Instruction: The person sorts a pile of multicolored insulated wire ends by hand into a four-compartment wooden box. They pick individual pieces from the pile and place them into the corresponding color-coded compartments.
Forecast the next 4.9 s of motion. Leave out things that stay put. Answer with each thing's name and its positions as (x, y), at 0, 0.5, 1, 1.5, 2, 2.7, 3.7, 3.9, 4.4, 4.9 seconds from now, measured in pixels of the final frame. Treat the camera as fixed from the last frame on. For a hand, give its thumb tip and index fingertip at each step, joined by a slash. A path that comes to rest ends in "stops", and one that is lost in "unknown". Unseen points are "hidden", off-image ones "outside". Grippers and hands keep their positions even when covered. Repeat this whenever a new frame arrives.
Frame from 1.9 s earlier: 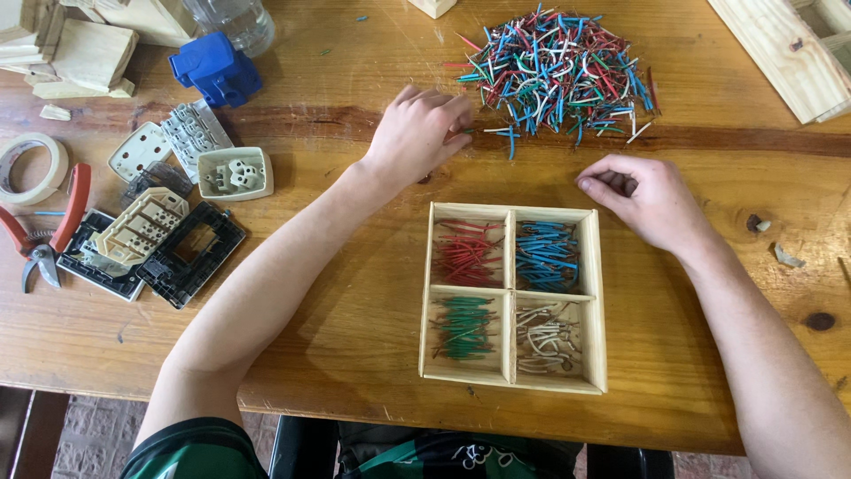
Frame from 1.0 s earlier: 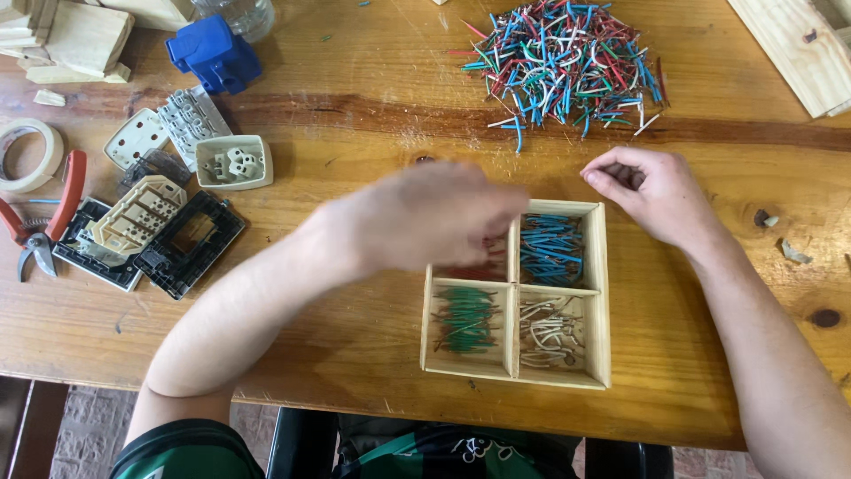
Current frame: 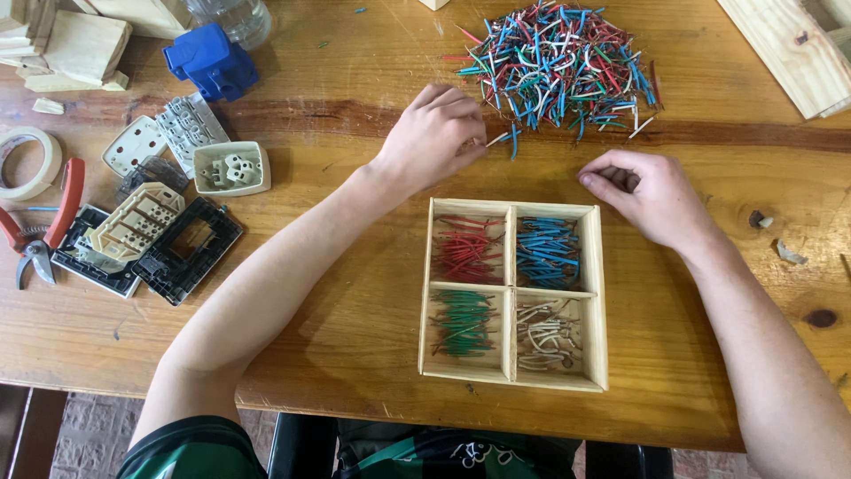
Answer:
blue wire piece: (515, 140) (515, 140) (518, 146) (521, 152) (523, 157) (499, 162) hidden hidden hidden hidden
blue wire piece: (509, 136) (509, 136) (509, 136) (509, 136) (509, 136) (509, 136) (509, 136) (502, 150) (531, 138) hidden
left hand: (489, 148)/(477, 143) (479, 143)/(473, 137) (532, 205)/(526, 206) (543, 196)/(530, 197) (501, 170)/(531, 150) (478, 153)/(489, 141) (526, 159)/(532, 153) (495, 156)/(514, 143) (512, 165)/(519, 153) (559, 238)/(535, 234)

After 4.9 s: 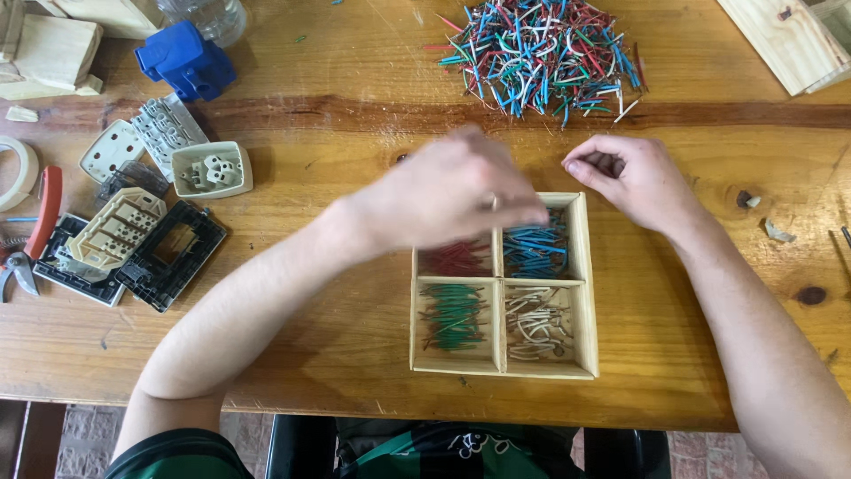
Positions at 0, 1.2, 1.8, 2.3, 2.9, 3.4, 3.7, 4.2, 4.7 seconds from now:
short blue wire with bare copper end: hidden hidden hidden (561, 181) (566, 155) (547, 176) (546, 182) hidden hidden
curved white wire piece: hidden (460, 127) (459, 119) (459, 109) stops
left hand: (543, 227)/(520, 224) (471, 143)/(469, 120) (478, 132)/(467, 131) (526, 170)/(528, 164) (535, 169)/(547, 154) (545, 191)/(548, 165) (543, 193)/(547, 166) (454, 137)/(445, 122) (434, 133)/(437, 130)
right hand: (566, 170)/(567, 169) (568, 170)/(568, 170) (566, 168)/(564, 166) (559, 165)/(557, 158) (564, 163)/(571, 157) (555, 180)/(547, 176) (554, 187)/(552, 182) (558, 202)/(553, 186) (574, 162)/(569, 158)

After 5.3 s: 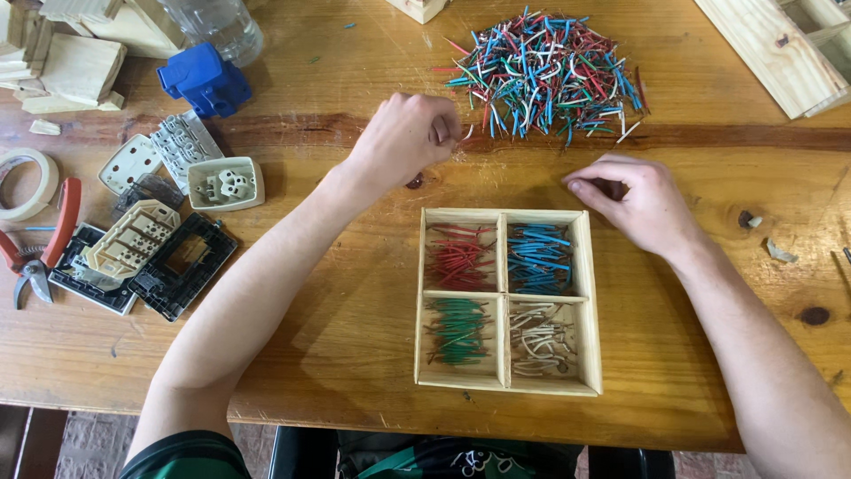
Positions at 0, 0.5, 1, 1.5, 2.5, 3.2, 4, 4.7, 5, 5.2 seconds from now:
red wire piece: (459, 150) (459, 183) (459, 234) hidden hidden hidden hidden hidden hidden hidden
blue wire piece: (570, 133) (570, 133) (570, 133) (570, 133) (570, 133) (576, 162) hidden hidden hidden hidden
left hand: (443, 141)/(452, 138) (450, 169)/(453, 158) (450, 241)/(456, 220) (452, 148)/(447, 145) (506, 156)/(502, 158) (425, 140)/(421, 145) (433, 147)/(427, 150) (432, 151)/(428, 151) (436, 150)/(428, 154) (437, 146)/(425, 154)
right hand: (569, 186)/(565, 182) (569, 189)/(563, 183) (569, 190)/(563, 186) (570, 191)/(564, 186) (569, 192)/(561, 174) (589, 168)/(593, 156) (604, 172)/(602, 172) (596, 172)/(588, 165) (592, 187)/(580, 180) (534, 295)/(518, 275)

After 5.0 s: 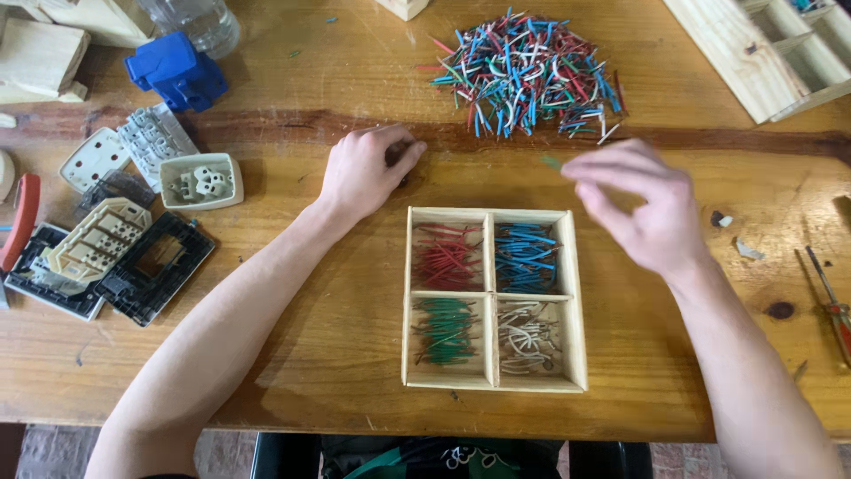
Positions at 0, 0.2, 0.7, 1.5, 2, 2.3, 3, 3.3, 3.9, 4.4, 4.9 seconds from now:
white wire piece: (609, 133) (609, 133) (609, 133) (603, 165) (543, 308) hidden hidden hidden hidden hidden hidden
straight white wire piece: (602, 124) (602, 124) (602, 124) (602, 124) (602, 124) (602, 124) (602, 124) (621, 133) (538, 302) hidden hidden
right hand: (576, 187)/(565, 181) (521, 294)/(505, 274) (614, 174)/(590, 184) (608, 169)/(614, 162) (551, 308)/(548, 296) (574, 216)/(570, 215) (601, 160)/(604, 135) (629, 148)/(625, 143) (559, 300)/(558, 289) (541, 332)/(547, 321) (573, 175)/(572, 165)

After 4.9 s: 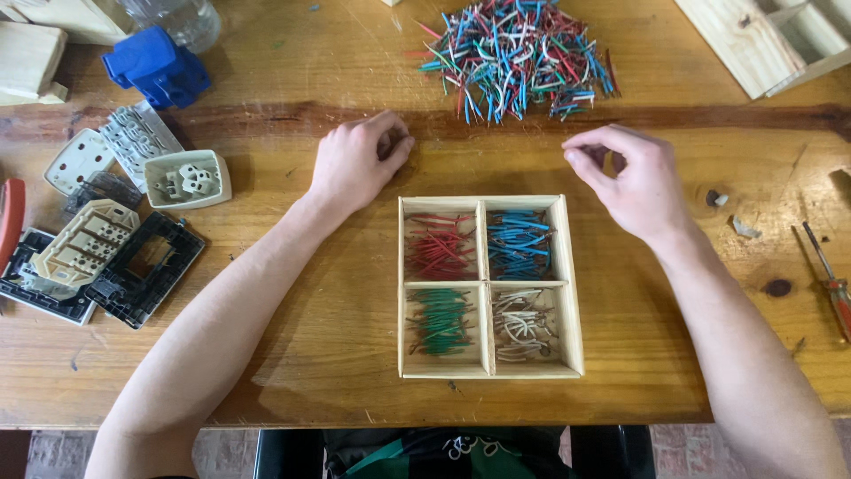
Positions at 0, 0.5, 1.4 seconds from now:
right hand: (565, 158)/(563, 148) (515, 104)/(523, 100) (546, 198)/(540, 189)

